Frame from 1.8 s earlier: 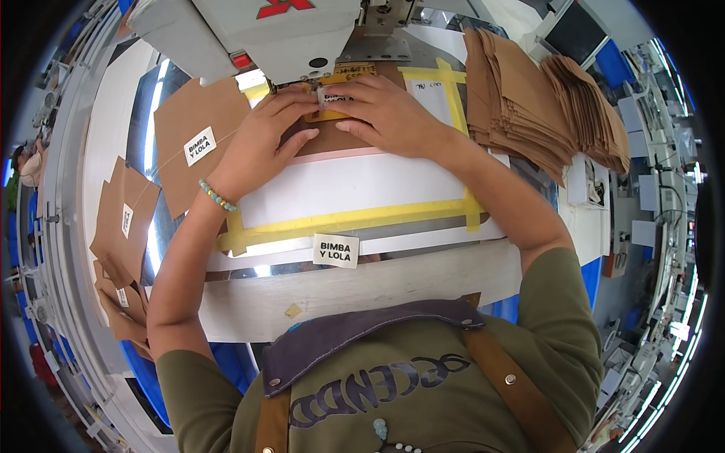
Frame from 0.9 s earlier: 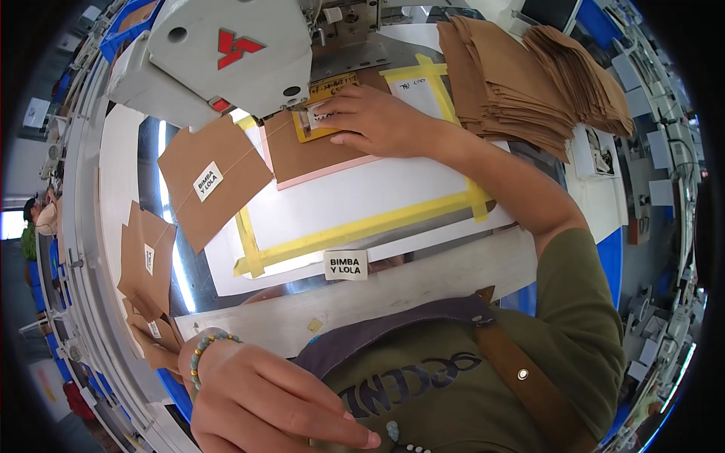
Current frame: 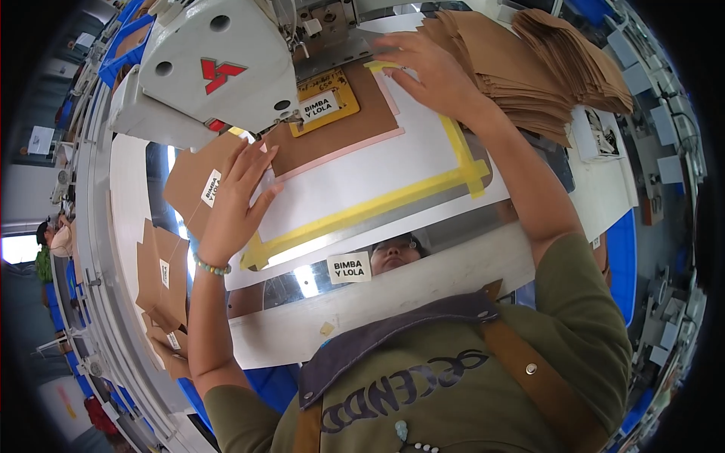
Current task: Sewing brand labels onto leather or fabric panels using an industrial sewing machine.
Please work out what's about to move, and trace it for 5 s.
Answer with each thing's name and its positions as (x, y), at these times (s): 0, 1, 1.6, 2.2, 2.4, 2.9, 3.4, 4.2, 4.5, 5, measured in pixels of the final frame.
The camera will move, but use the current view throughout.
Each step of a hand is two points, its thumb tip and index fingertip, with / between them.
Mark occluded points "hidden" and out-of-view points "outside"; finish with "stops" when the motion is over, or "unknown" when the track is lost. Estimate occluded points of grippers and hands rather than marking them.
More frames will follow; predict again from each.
brown fabric panel: (328, 122) (310, 142) (308, 138) (304, 131) (300, 132) (318, 133) (304, 155) (218, 190) stops
brown fabric panel: hidden hidden hidden hidden hidden hidden hidden (490, 63) (486, 50) (484, 46)
white BIMBA Y LOLA label: (318, 108) (294, 134) (292, 129) (288, 122) (288, 122) (316, 119) (296, 161) (221, 191) stops
white BIMBA Y LOLA label: (349, 267) (349, 267) (349, 267) (349, 267) (349, 267) (349, 267) (349, 267) (355, 284) (360, 247) (375, 225)
left hand: (276, 186)/(273, 150) (299, 172)/(302, 141) (301, 164)/(300, 138) (273, 161)/(258, 130) (259, 177)/(249, 145) (280, 182)/(273, 146) (260, 202)/(258, 199) (333, 285)/(362, 252) (342, 247)/(366, 210) (370, 247)/(374, 186)
right hand: (388, 75)/(375, 60) (391, 76)/(383, 70) (393, 78)/(384, 72) (375, 101)/(369, 92) (363, 131)/(357, 115) (379, 143)/(378, 123) (391, 153)/(390, 150) (502, 72)/(499, 60) (509, 51)/(505, 45) (508, 41)/(505, 40)

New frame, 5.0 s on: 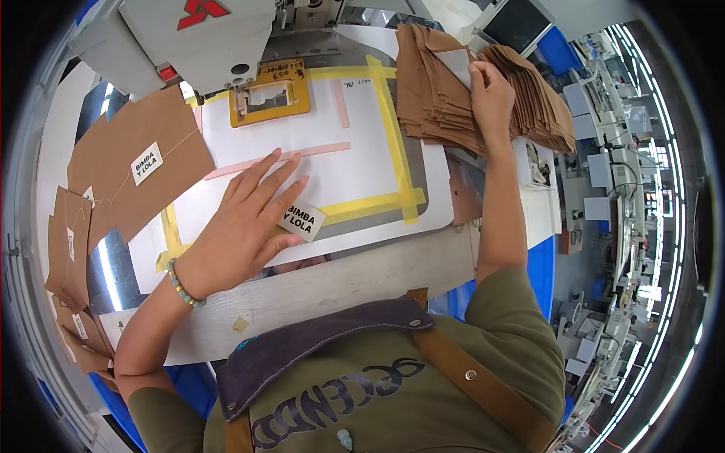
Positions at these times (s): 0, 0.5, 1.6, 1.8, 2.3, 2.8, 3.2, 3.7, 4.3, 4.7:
brown fabric panel: (446, 66) (440, 56) (264, 114) (266, 112) (269, 115) (266, 120) stops
left hand: (291, 243)/(305, 178) (241, 189)/(248, 154) (189, 184)/(185, 140) (238, 213)/(241, 157) (214, 207)/(212, 160) (221, 200)/(212, 140) (222, 201)/(214, 144) (216, 201)/(214, 152) (217, 205)/(215, 157) (220, 208)/(217, 161)
right hand: (472, 67)/(469, 66) (451, 57)/(441, 48) (328, 155)/(316, 135) (344, 163)/(329, 124) (350, 163)/(335, 125) (344, 169)/(330, 118) (344, 166)/(332, 117) (349, 167)/(335, 124) (345, 175)/(328, 137) (350, 178)/(332, 140)

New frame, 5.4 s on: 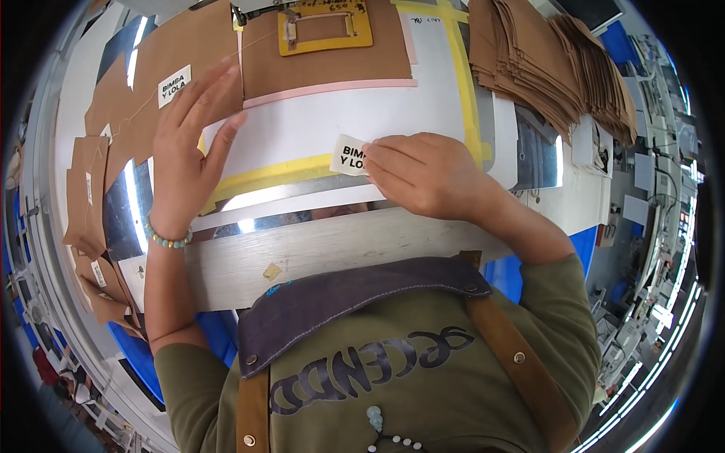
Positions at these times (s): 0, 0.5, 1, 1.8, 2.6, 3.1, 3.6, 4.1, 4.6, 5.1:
brown fabric panel: (324, 51) (324, 51) (324, 51) (324, 46) (317, 51) (316, 42) (323, 31) (321, 31) (295, 50) (295, 53)
white BIMBA Y LOLA label: (355, 156) (326, 116) (318, 27) (321, 29) (318, 32) (315, 24) (316, 16) (316, 16) (282, 34) (282, 37)
left hand: (238, 121)/(239, 72) (307, 122)/(312, 115) (283, 80)/(291, 46) (293, 71)/(295, 40) (256, 73)/(263, 45) (251, 77)/(255, 48) (248, 77)/(252, 48) (261, 72)/(271, 34) (270, 66)/(287, 42) (273, 68)/(285, 46)
right hand: (376, 183)/(376, 164) (352, 117)/(338, 106) (351, 41)/(340, 31) (362, 43)/(338, 30) (347, 43)/(313, 42) (339, 34)/(313, 30) (377, 35)/(351, 22) (428, 8)/(417, 1) (424, 13)/(414, 4) (426, 15)/(415, 5)

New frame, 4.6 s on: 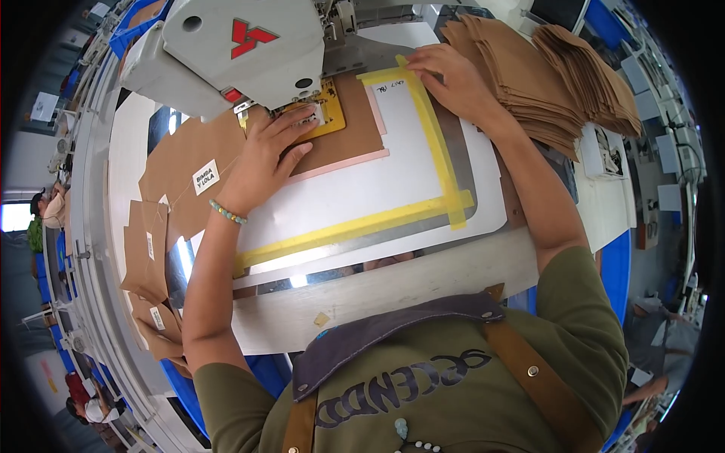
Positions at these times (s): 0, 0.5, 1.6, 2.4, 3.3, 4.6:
brown fabric panel: (319, 130) (320, 133) (310, 118) (330, 124) (185, 173) (214, 170)
white BIMBA Y LOLA label: (306, 117) (306, 119) (300, 107) (329, 118) (186, 177) (214, 174)
left hand: (301, 147)/(312, 123) (305, 148)/(310, 127) (264, 157)/(259, 123) (289, 157)/(287, 152) (170, 203)/(156, 185) (332, 216)/(343, 191)
right hand: (420, 73)/(410, 66) (423, 74)/(411, 66) (377, 133)/(370, 112) (400, 137)/(399, 132) (600, 149)/(600, 140) (612, 256)/(626, 250)

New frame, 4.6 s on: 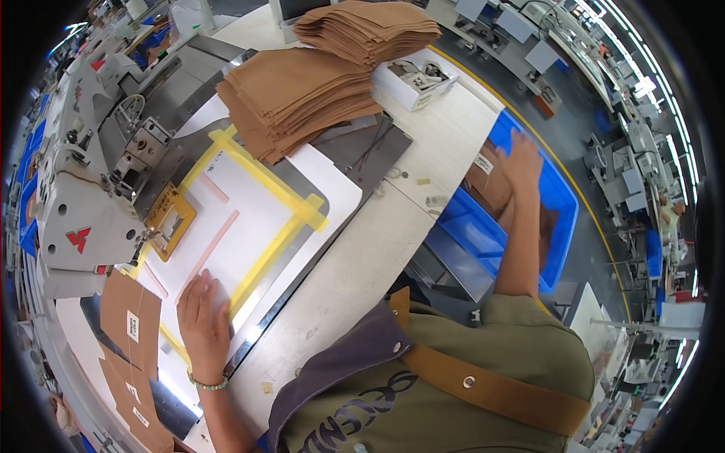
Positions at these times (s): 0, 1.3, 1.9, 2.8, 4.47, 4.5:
bunch of brand labels: (421, 77) (426, 75) (408, 76) (404, 73) (201, 262) (199, 264)
left hand: (221, 306)/(213, 284) (222, 308)/(214, 284) (220, 309)/(213, 284) (221, 309)/(213, 283) (177, 262)/(194, 230) (175, 264)/(190, 232)
right hand: (497, 148)/(507, 131) (438, 71)/(434, 61) (419, 94)/(397, 77) (412, 84)/(401, 73) (236, 279)/(230, 280) (232, 275)/(226, 276)

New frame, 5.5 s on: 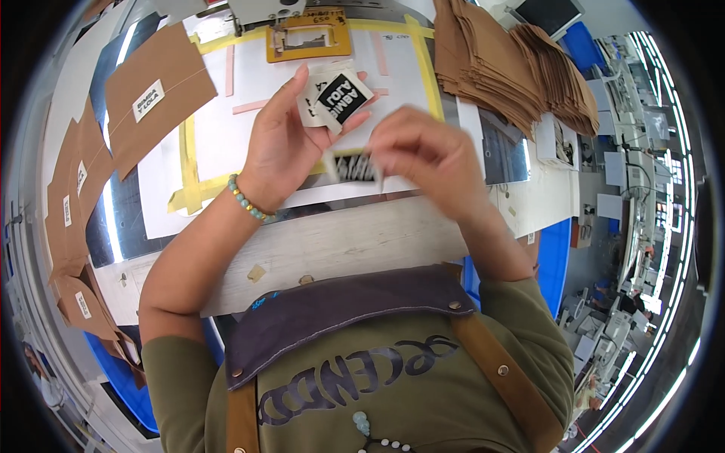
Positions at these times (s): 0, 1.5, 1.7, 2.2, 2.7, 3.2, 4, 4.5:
bunch of brand labels: (334, 99) (341, 103) (342, 103) (342, 106) (346, 110) (349, 112) (346, 97) (353, 105)
white BIMBA Y LOLA label: (355, 168) (371, 100) (365, 105) (373, 114) (358, 112) (367, 110) hidden hidden
left hand: (299, 64)/(346, 68) (313, 76)/(353, 78) (312, 77)/(350, 79) (316, 78)/(353, 79) (362, 130)/(369, 90) (343, 99)/(366, 90) (342, 94)/(354, 69) (356, 108)/(364, 87)
right hand: (379, 170)/(364, 160) (409, 104)/(397, 102) (399, 112)/(387, 114) (396, 101)/(386, 92) (378, 115)/(365, 103) (380, 137)/(373, 114) (395, 120)/(398, 80) (402, 93)/(384, 70)

